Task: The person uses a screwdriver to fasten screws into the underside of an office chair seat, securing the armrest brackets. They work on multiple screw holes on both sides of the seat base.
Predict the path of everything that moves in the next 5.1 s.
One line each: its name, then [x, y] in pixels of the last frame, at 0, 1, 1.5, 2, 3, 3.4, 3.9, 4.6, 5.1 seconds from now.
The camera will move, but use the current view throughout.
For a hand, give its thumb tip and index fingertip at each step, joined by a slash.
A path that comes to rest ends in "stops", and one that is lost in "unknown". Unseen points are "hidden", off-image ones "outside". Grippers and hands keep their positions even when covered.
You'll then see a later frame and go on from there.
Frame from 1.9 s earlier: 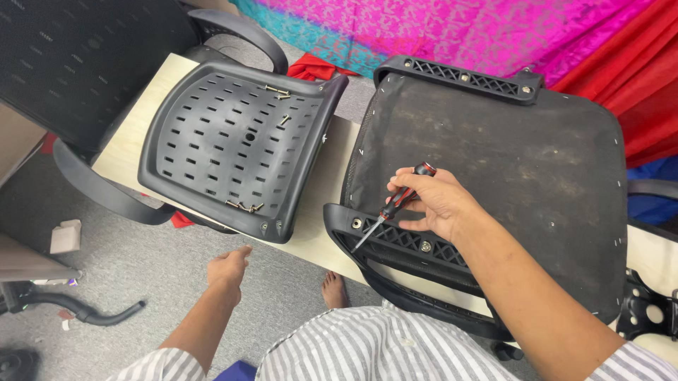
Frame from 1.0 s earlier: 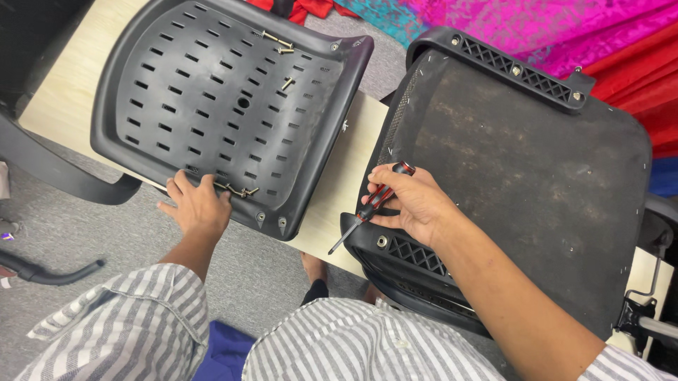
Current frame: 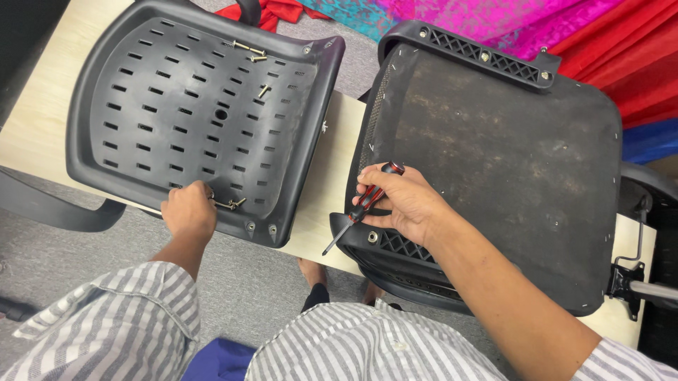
red and black screwdriver: [362, 207] [427, 240] [488, 282] [559, 311] [555, 358] [505, 343] [495, 331] [483, 285] [475, 280]
silver screw: [220, 204] [297, 150] [474, 195] [538, 246] hidden hidden [447, 268] [433, 245] [424, 249]
left hand: [211, 203]/[207, 196] [291, 153]/[281, 139] [495, 208]/[506, 206] [559, 277]/[578, 265] [502, 294]/[502, 296] [461, 287]/[468, 289] [394, 259]/[386, 290] [364, 242]/[392, 255] [369, 248]/[394, 250]
right hand: [361, 178]/[362, 177] [423, 173]/[429, 185] [497, 204]/[470, 210] [566, 249]/[544, 249] [525, 317]/[520, 324] [478, 298]/[465, 299] [484, 286]/[468, 272] [453, 259]/[444, 249] [437, 261]/[432, 252]

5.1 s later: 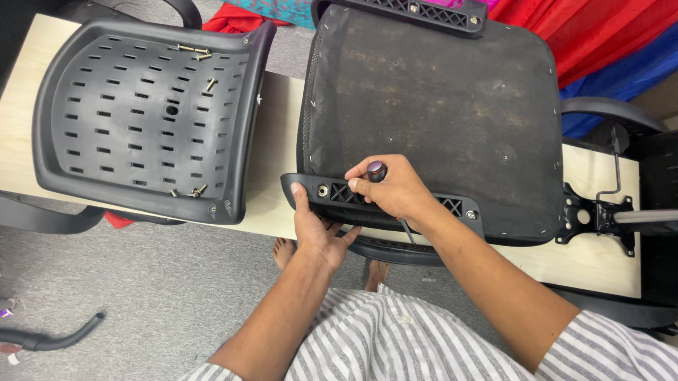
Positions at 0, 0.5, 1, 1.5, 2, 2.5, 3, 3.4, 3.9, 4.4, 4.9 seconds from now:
red and black screwdriver: [390, 197] [386, 196] [384, 199] [386, 196] [370, 190] [358, 182] [365, 184] [364, 190] [374, 180] [358, 181] [352, 181]
silver screw: [349, 184] [342, 181] [338, 193] [337, 186] [328, 191] [326, 194] [329, 192] [331, 190] [334, 188] [325, 189] [323, 192]
left hand: [293, 190]/[330, 197] [285, 184]/[336, 202] [291, 169]/[336, 201] [299, 170]/[336, 198] [302, 168]/[336, 197] [306, 168]/[337, 198] stops
right hand: [351, 186]/[348, 180] [348, 189]/[344, 180] [345, 196]/[342, 191] [344, 188]/[340, 181] [334, 194]/[331, 188] [329, 191]/[331, 187] [323, 187]/[326, 181] [328, 193]/[334, 188] [346, 187]/[345, 177] [332, 189]/[332, 179] [328, 190]/[328, 182]

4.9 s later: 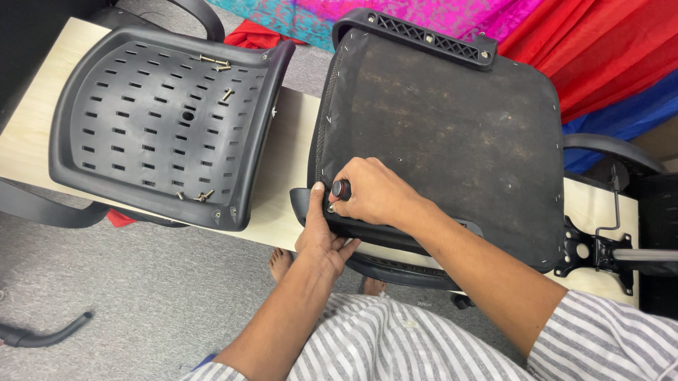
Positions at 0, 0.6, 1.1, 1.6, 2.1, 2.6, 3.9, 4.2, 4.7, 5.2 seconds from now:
red and black screwdriver: [361, 200] [367, 203] [371, 200] [377, 206] [381, 208] [386, 211] [420, 164] [383, 184] [371, 187] [364, 185]
right hand: [337, 207]/[338, 199] [333, 203]/[338, 193] [336, 195]/[352, 204] [335, 211]/[336, 200] [335, 219]/[339, 208] [339, 218]/[338, 210] [402, 178]/[402, 140] [380, 184]/[382, 140] [367, 188]/[366, 155] [368, 195]/[356, 139]

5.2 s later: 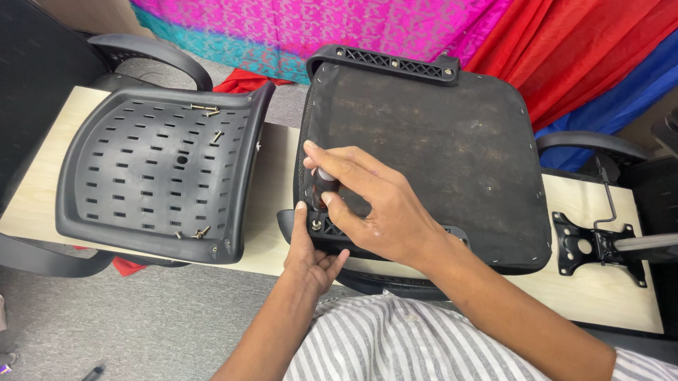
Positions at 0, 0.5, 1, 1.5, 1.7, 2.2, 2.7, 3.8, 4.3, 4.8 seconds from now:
red and black screwdriver: [322, 190] [318, 191] [320, 194] [321, 192] [322, 195] [315, 191] [317, 196] [310, 196] [306, 197] [317, 199]
left hand: [299, 200]/[335, 224] [297, 200]/[336, 224] [294, 208]/[337, 231] [291, 216]/[338, 224] [291, 216]/[340, 225] [294, 215]/[334, 228] [296, 217]/[334, 231] [297, 219]/[324, 233] [312, 211]/[335, 230] [311, 215]/[329, 238]
right hand: [330, 200]/[308, 150] [327, 198]/[312, 165] [311, 209]/[315, 189] [320, 204]/[315, 174] [314, 207]/[316, 175] [324, 202]/[312, 165] [312, 203]/[307, 171] [296, 206]/[318, 183] [290, 203]/[302, 181] [294, 201]/[325, 183]

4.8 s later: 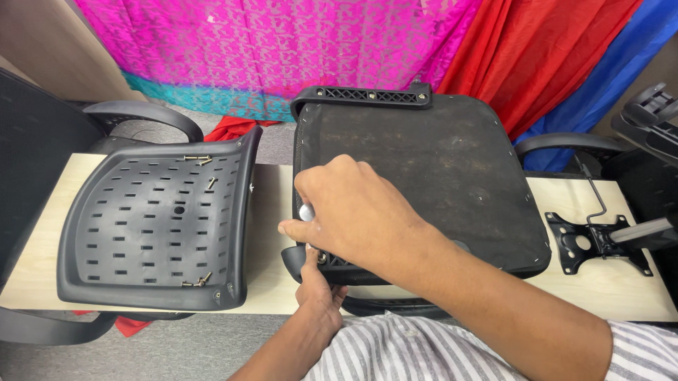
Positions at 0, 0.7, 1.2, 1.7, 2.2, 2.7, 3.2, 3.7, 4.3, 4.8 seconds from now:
red and black screwdriver: [311, 224] [314, 210] [319, 215] [313, 226] [303, 239] [305, 236] [318, 232] [323, 226] [316, 228] [328, 224]
left hand: [310, 241]/[330, 263] [311, 245]/[333, 268] [309, 243]/[337, 266] [304, 240]/[334, 267] [311, 239]/[344, 253] [304, 240]/[341, 252] [308, 244]/[342, 261] [309, 241]/[339, 268] stops
right hand: [290, 229]/[317, 209] [306, 208]/[316, 182] [319, 229]/[313, 200] [306, 244]/[305, 207] [302, 254]/[296, 240] [310, 247]/[298, 224] [319, 242]/[313, 223] [325, 235]/[320, 211] [332, 231]/[324, 223] [318, 232]/[345, 214]

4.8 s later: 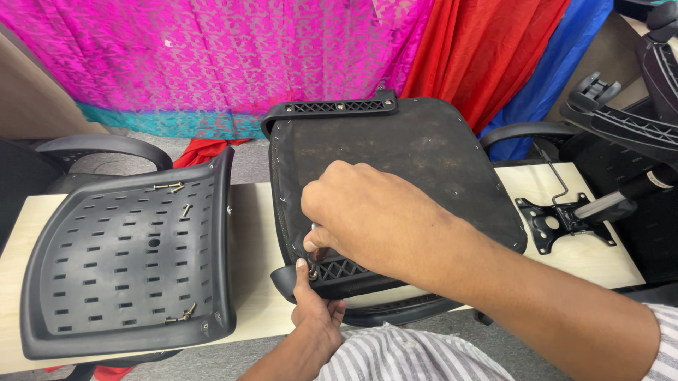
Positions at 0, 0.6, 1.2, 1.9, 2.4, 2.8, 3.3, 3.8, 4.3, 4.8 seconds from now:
red and black screwdriver: [319, 239] [308, 239] [303, 242] [316, 239] [315, 243] [302, 246] [299, 245] [304, 244] [305, 249] [298, 251]
right hand: [310, 248]/[335, 227] [265, 271]/[293, 233] [310, 245]/[287, 231] [306, 249]/[331, 226] [282, 254]/[341, 224] [269, 267]/[280, 247] [305, 246]/[279, 241] [297, 257]/[316, 233] [285, 265]/[333, 246] [275, 274]/[300, 246]

